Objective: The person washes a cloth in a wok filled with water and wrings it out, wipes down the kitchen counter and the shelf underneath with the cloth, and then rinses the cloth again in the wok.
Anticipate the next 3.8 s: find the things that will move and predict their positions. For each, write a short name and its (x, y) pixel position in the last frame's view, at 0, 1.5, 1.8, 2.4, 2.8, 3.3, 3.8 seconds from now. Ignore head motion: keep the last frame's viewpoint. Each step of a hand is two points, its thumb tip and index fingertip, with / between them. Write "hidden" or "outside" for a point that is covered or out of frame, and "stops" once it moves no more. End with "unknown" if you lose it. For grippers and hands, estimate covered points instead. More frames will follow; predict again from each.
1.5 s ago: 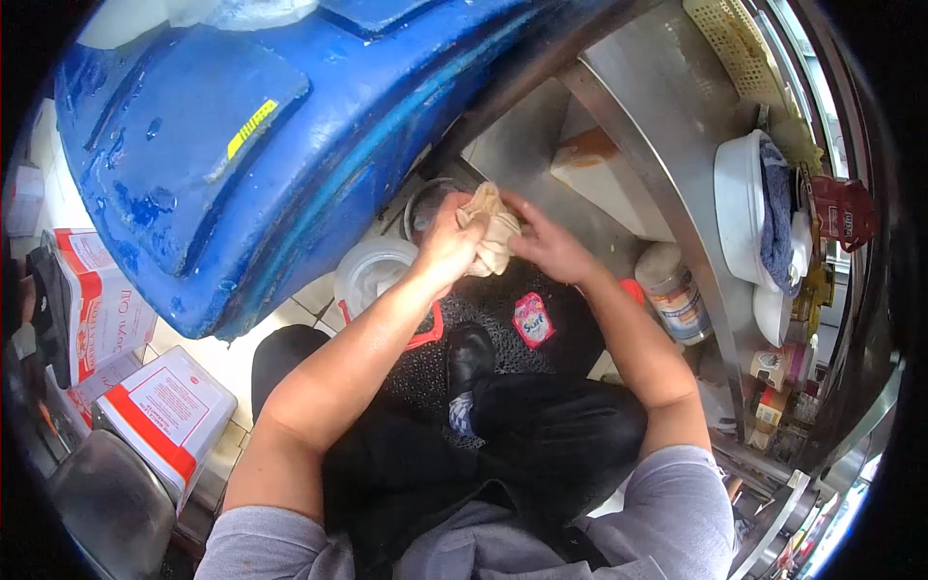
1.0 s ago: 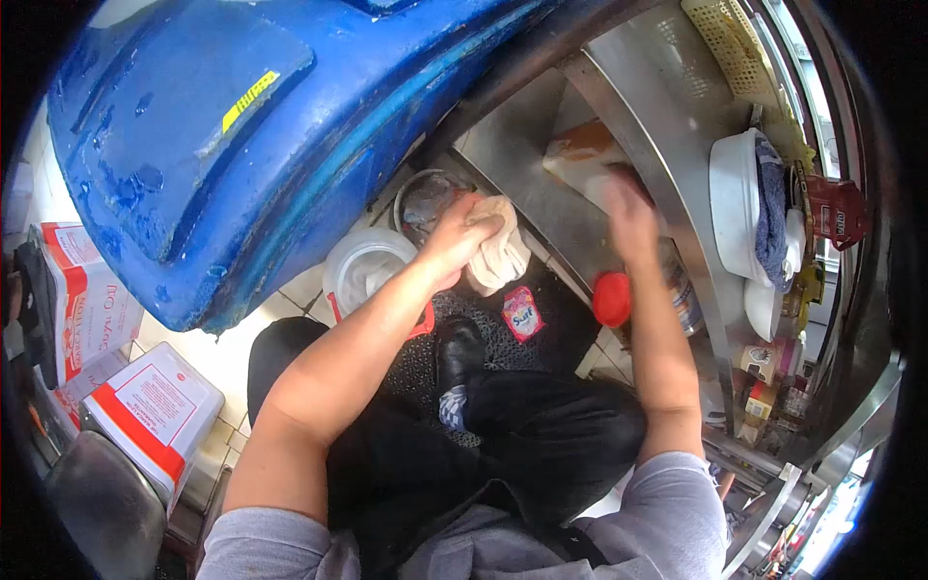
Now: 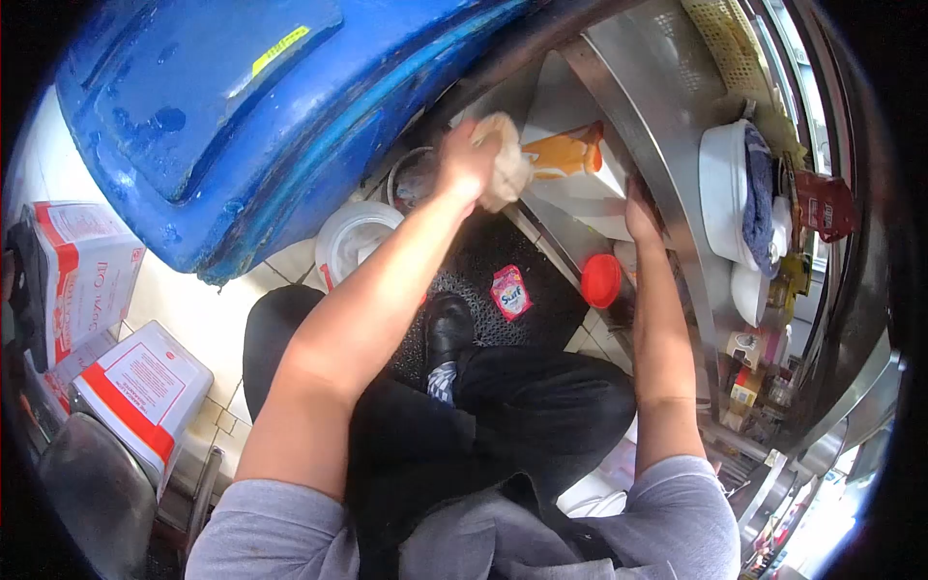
beige cleaning cloth: (503, 162) (601, 161) (531, 201) (520, 145) (549, 141) (517, 165) (498, 194)
white rectangular plastic container: (583, 171) (605, 188) (600, 165) stops
left hand: (496, 131)/(492, 123) (600, 181)/(606, 164) (533, 215)/(539, 172) (522, 159)/(519, 134) (544, 152)/(553, 128) (507, 162)/(511, 127) (495, 181)/(492, 161)

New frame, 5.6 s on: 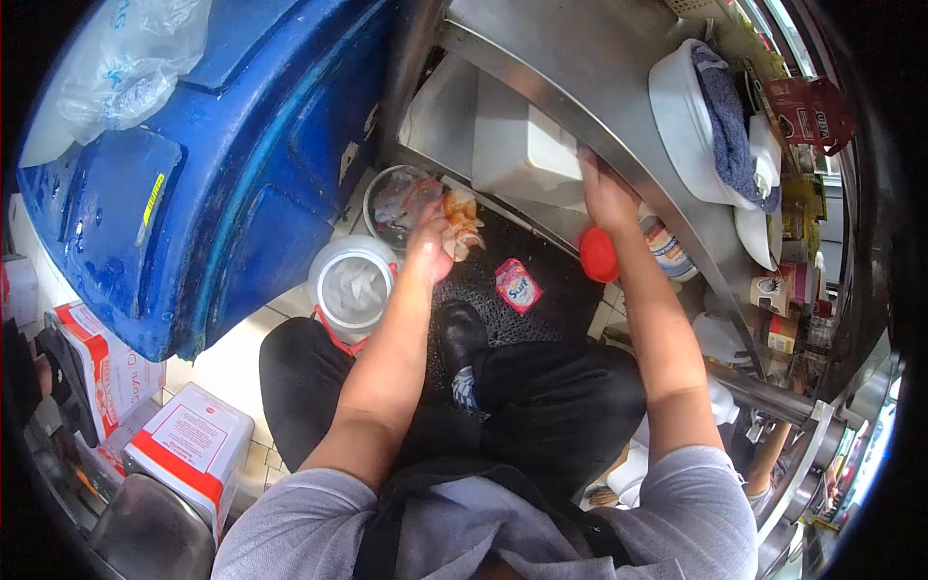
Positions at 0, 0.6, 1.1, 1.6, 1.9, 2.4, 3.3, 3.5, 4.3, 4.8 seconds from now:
beige cleaning cloth: (461, 223) (449, 184) (481, 258) (492, 239) (468, 231) (472, 220) (498, 215) (528, 244) (421, 341) hidden
white rectangular plastic container: (531, 148) (532, 159) (530, 159) (529, 156) (529, 159) (530, 156) (532, 149) (530, 151) (549, 166) hidden
left hand: (450, 223)/(452, 195) (447, 182)/(466, 164) (482, 251)/(494, 236) (488, 232)/(494, 216) (459, 223)/(468, 208) (459, 216)/(469, 189) (488, 216)/(506, 184) (513, 252)/(542, 222) (378, 365)/(451, 294) unknown
right hand: (580, 152)/(590, 142) (578, 183)/(598, 154) (580, 180)/(600, 153) (578, 180)/(599, 152) (577, 178)/(598, 151) (576, 178)/(599, 153) (575, 176)/(598, 152) (576, 176)/(598, 153) (583, 181)/(597, 170) outside

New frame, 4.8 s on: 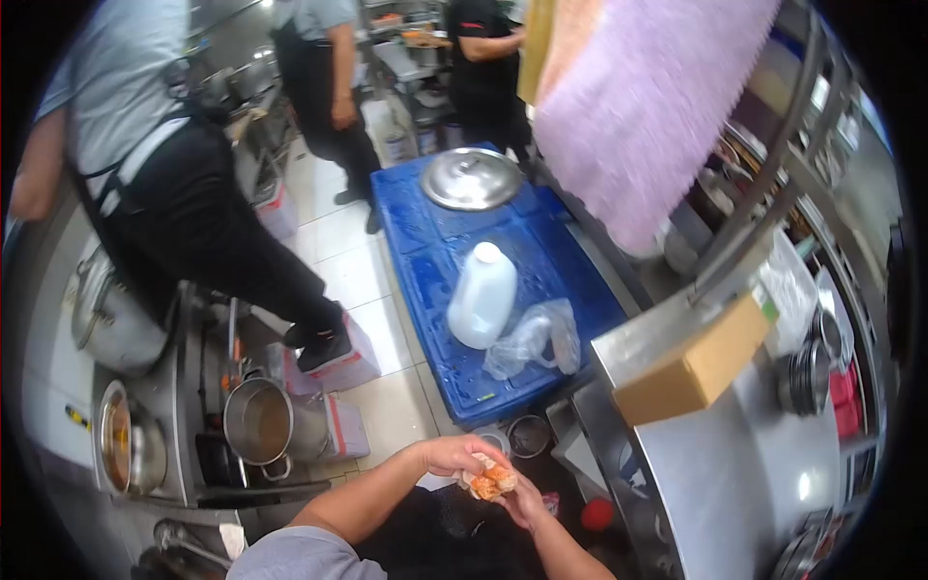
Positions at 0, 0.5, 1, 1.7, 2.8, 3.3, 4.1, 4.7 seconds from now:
beige cleaning cloth: (490, 478) (302, 558) hidden outside hidden outside hidden hidden
left hand: (476, 474)/(507, 467) (296, 566)/(307, 531) unknown
right hand: (510, 469)/(495, 462) (487, 496)/(475, 498) (393, 544)/(398, 537) outside unknown

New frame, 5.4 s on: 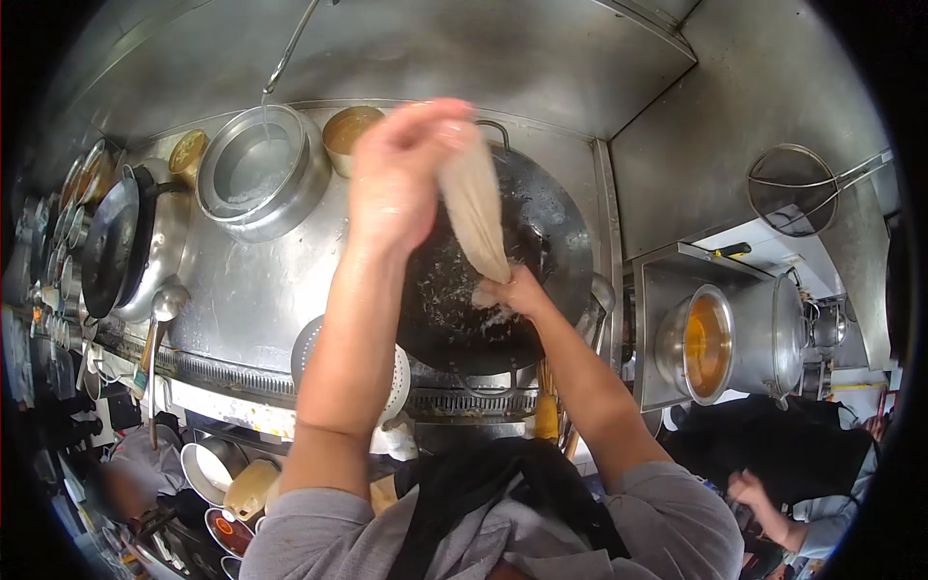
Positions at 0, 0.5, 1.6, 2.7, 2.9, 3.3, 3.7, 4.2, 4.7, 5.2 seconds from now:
beige cleaning cloth: (474, 210) (477, 243) (506, 239) (471, 255) (504, 253) (478, 215) (510, 242) (549, 257) (516, 237) (514, 284)
left hand: (455, 133)/(460, 107) (474, 230)/(490, 235) (536, 197)/(522, 214) (457, 257)/(451, 252) (495, 259)/(494, 258) (396, 181)/(405, 172) (522, 251)/(514, 232) (561, 213)/(554, 211) (543, 195)/(540, 182) (506, 245)/(507, 239)
right hand: (482, 284)/(481, 274) (471, 227)/(473, 236) (478, 276)/(474, 252) (502, 273)/(496, 242) (484, 297)/(477, 266) (536, 220)/(541, 204) (511, 244)/(507, 228) (560, 226)/(507, 205) (488, 232)/(491, 236) (508, 295)/(518, 289)

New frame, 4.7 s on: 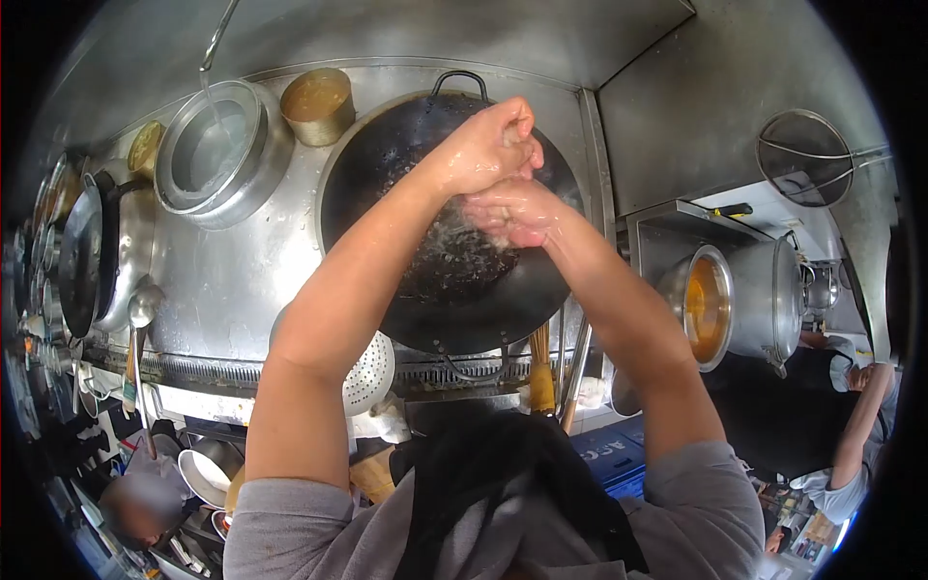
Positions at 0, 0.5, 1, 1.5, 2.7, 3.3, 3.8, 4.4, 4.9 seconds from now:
beige cleaning cloth: (500, 203) (501, 251) (611, 358) (646, 497) outside outside outside outside (544, 567)
left hand: (531, 153)/(527, 137) (490, 207)/(490, 200) (549, 391)/(555, 352) (640, 502)/(662, 500) outside outside outside (578, 573)/(577, 569) (575, 553)/(580, 550)
right hand: (467, 198)/(471, 202) (495, 264)/(505, 256) (604, 378)/(620, 354) (634, 503)/(651, 486) outside outside outside outside outside/(510, 579)

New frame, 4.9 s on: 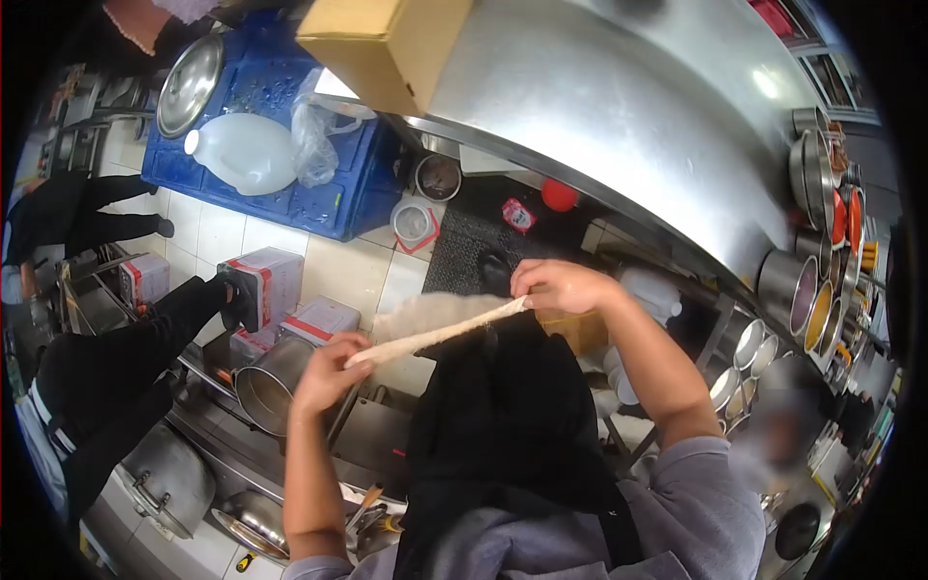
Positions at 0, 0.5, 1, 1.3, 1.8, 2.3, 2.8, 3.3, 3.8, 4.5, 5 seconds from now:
beige cleaning cloth: (438, 326) (405, 287) (434, 278) (418, 263) (471, 198) (451, 190) (440, 198) (446, 179) (452, 177) (452, 210) (468, 212)
left hand: (366, 363)/(354, 360) (385, 302)/(379, 276) (414, 312)/(405, 300) (398, 270)/(397, 273) (349, 190)/(344, 180) (358, 187)/(353, 179) (352, 188)/(348, 181) (349, 191)/(344, 184) (342, 198)/(336, 192) stops
right hand: (524, 300)/(520, 294) (426, 279)/(416, 263) (458, 279)/(448, 249) (429, 251)/(422, 252) (482, 192)/(489, 193) (452, 185)/(453, 182) (439, 190)/(440, 180) (459, 181)/(442, 175) (451, 181)/(451, 173) (453, 212)/(449, 207) (474, 210)/(468, 192)

